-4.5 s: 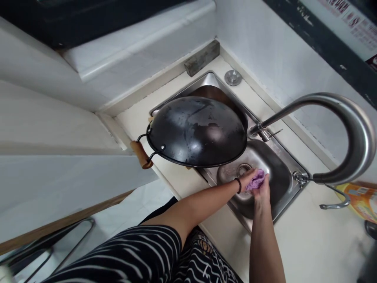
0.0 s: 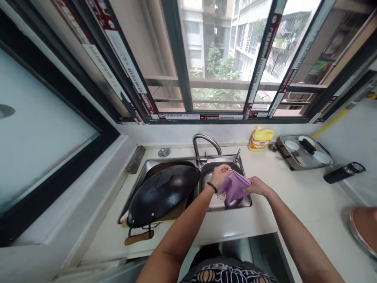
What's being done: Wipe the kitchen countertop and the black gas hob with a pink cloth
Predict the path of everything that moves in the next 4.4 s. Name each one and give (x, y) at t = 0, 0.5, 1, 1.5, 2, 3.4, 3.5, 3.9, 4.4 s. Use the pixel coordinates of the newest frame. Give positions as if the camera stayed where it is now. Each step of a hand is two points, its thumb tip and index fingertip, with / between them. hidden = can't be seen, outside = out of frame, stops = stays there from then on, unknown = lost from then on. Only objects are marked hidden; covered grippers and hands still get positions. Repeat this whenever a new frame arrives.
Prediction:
pink cloth: (234, 189) (294, 201) (320, 219) (338, 227) (314, 255) (323, 253) (321, 253) (316, 251) (314, 250)
left hand: (235, 172)/(231, 172) (260, 184)/(257, 182) (309, 193)/(305, 190) (307, 221)/(311, 225) (268, 229)/(275, 235) (317, 219)/(324, 219) (311, 217)/(316, 212) (289, 219)/(282, 216) (287, 220)/(283, 219)
right hand: (241, 189)/(243, 186) (311, 204)/(304, 200) (362, 224)/(357, 220) (367, 273)/(369, 270) outside outside outside outside outside

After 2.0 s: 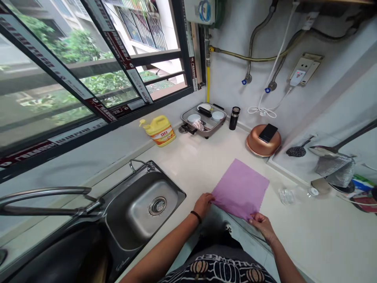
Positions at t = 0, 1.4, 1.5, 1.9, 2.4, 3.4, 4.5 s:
pink cloth: (240, 189) (246, 181) (245, 182) (244, 182) (243, 183) (252, 182) (256, 186)
left hand: (209, 203)/(216, 201) (235, 164)/(239, 159) (232, 165)/(234, 159) (223, 178)/(218, 180) (222, 181)/(219, 181) (239, 179)/(240, 181) (243, 195)/(245, 196)
right hand: (250, 219)/(258, 223) (265, 185)/(267, 184) (264, 189)/(266, 187) (264, 187)/(265, 186) (265, 184)/(265, 185) (244, 208)/(239, 196) (260, 204)/(259, 204)

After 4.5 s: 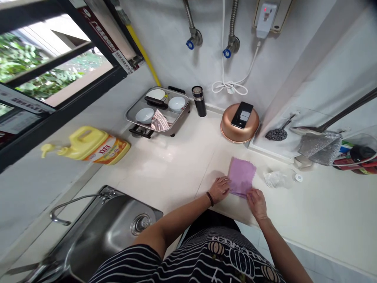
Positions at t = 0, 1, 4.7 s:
pink cloth: (241, 176) (240, 184) (208, 178)
left hand: (229, 191)/(231, 191) (232, 173)/(235, 168) (214, 185)/(214, 174)
right hand: (247, 195)/(246, 194) (254, 182)/(253, 178) unknown

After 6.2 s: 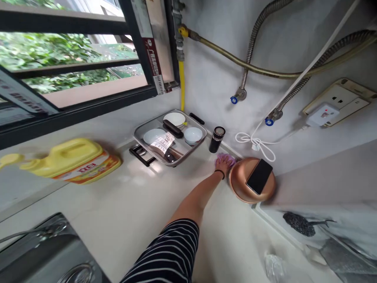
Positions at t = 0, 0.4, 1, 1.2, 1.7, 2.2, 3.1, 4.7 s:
pink cloth: (225, 160) (222, 169) (248, 219) (232, 207) (253, 226) (224, 272) outside outside
clear plastic bottle: (276, 269) (276, 269) (276, 269) (276, 269) (276, 269) (276, 269) (276, 269) (255, 245)
left hand: (229, 167)/(231, 161) (226, 178)/(231, 172) (246, 228)/(256, 224) (232, 219)/(240, 211) (254, 240)/(261, 233) (215, 282)/(228, 275) outside (256, 259)/(262, 231)

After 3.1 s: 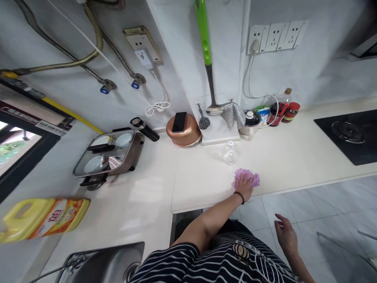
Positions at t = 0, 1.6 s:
pink cloth: (246, 179) (256, 183)
clear plastic bottle: (230, 154) (205, 158)
left hand: (252, 188)/(253, 177) (208, 163)/(201, 149)
right hand: (276, 221)/(275, 215) (251, 189)/(251, 181)

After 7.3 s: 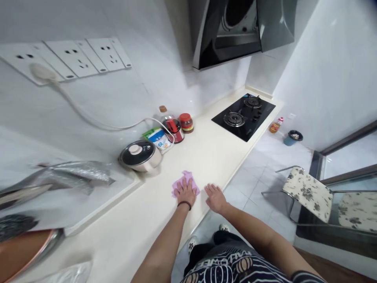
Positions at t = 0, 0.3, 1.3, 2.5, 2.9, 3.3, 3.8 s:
pink cloth: (185, 186) (187, 208) (177, 164) (169, 161) (167, 164) (166, 180) (164, 184)
left hand: (193, 189)/(190, 180) (193, 212)/(191, 200) (186, 169)/(183, 162) (178, 163)/(172, 159) (178, 165)/(170, 161) (177, 182)/(170, 175) (176, 186)/(170, 179)
right hand: (207, 201)/(204, 188) (211, 192)/(208, 178) (218, 179)/(214, 176) (219, 178)/(215, 175) stops

